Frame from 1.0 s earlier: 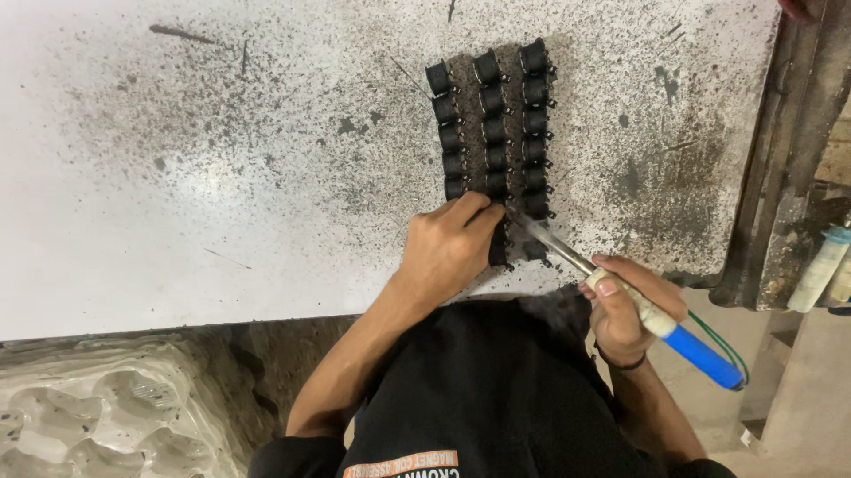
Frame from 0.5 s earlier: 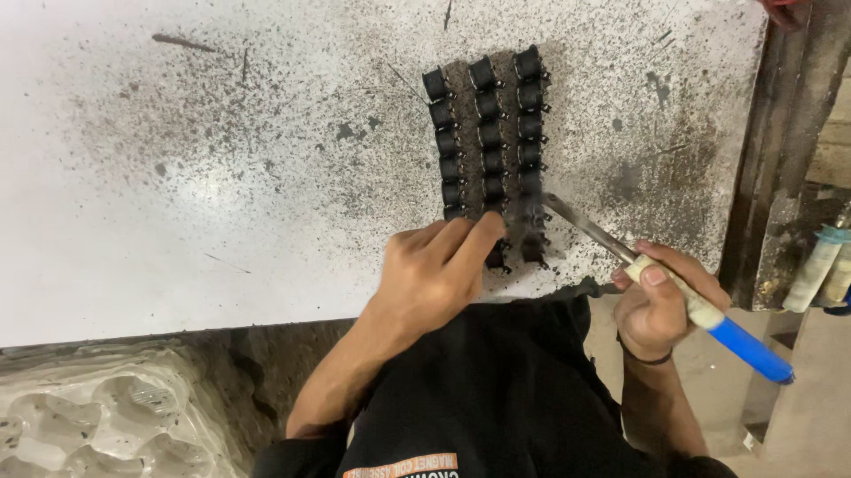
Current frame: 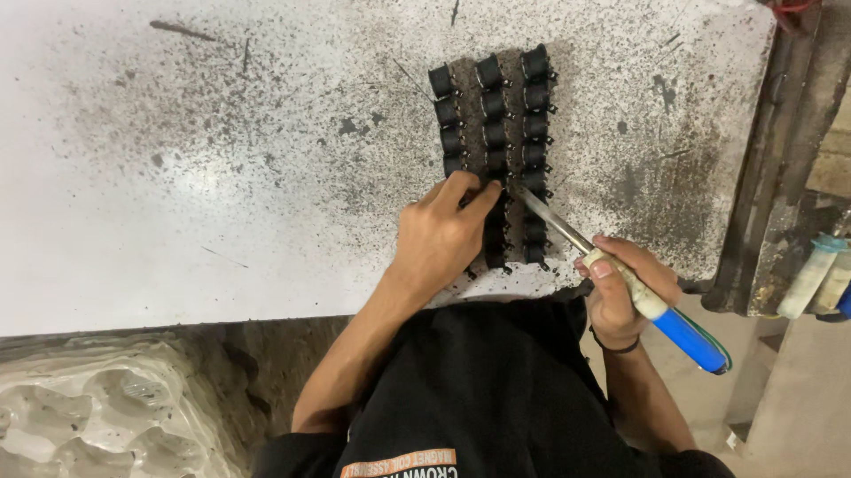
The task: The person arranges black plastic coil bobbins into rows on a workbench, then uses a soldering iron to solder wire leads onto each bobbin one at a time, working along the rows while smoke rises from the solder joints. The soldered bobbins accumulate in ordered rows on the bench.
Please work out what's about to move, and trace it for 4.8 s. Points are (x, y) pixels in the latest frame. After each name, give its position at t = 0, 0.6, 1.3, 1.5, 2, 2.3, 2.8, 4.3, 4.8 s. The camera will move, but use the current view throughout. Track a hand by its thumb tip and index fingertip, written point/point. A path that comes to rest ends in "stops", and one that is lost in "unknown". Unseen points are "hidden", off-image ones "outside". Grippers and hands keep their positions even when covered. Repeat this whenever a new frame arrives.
soldering iron with blue and cream handle: (628, 287) (635, 275) (640, 276) (641, 276) (667, 260) (631, 259) (646, 239) (656, 229) (635, 218)
left hand: (473, 208)/(495, 184) (495, 206)/(504, 188) (482, 202)/(499, 186) (482, 201)/(496, 186) (471, 207)/(487, 186) (478, 181)/(498, 148) (501, 177)/(507, 156) (489, 180)/(503, 154) (490, 144)/(503, 126)
right hand: (605, 262)/(602, 238) (613, 252)/(606, 234) (623, 257)/(617, 235) (624, 253)/(622, 234) (650, 239)/(642, 217) (606, 235)/(607, 213) (624, 216)/(616, 199) (636, 204)/(634, 183) (611, 195)/(611, 175)

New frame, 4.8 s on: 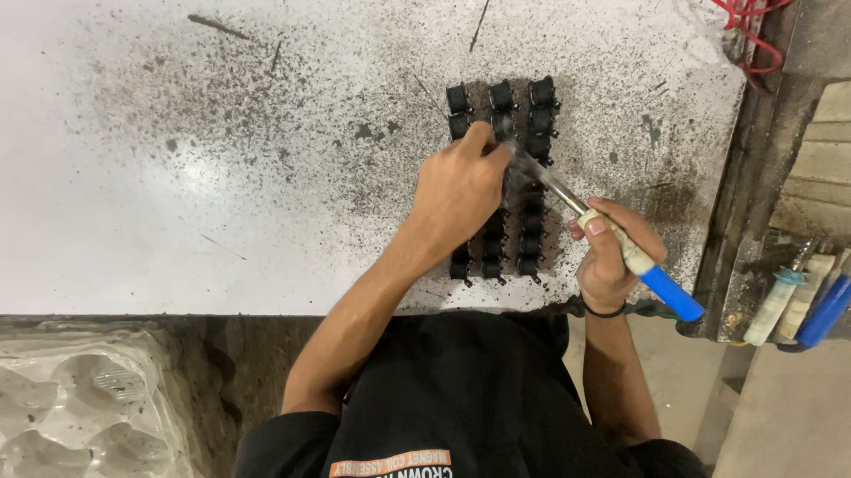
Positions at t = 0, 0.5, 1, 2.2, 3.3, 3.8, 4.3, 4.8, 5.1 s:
soldering iron with blue and cream handle: (620, 244) (633, 234) (632, 239) (648, 212) (622, 206) (625, 206) (630, 208) (620, 206) (656, 181)
left hand: (492, 166)/(505, 151) (492, 167)/(500, 154) (492, 164)/(500, 154) (387, 62)/outside (495, 135)/(496, 130) (492, 130)/(502, 119) (494, 136)/(495, 128) (492, 125)/(495, 115) (495, 110)/(513, 103)
right hand: (599, 222)/(599, 204) (611, 211)/(600, 197) (610, 215)/(604, 198) (631, 185)/(623, 165) (603, 182)/(592, 166) (605, 182)/(596, 166) (611, 185)/(604, 167) (598, 179)/(591, 162) (635, 156)/(625, 138)

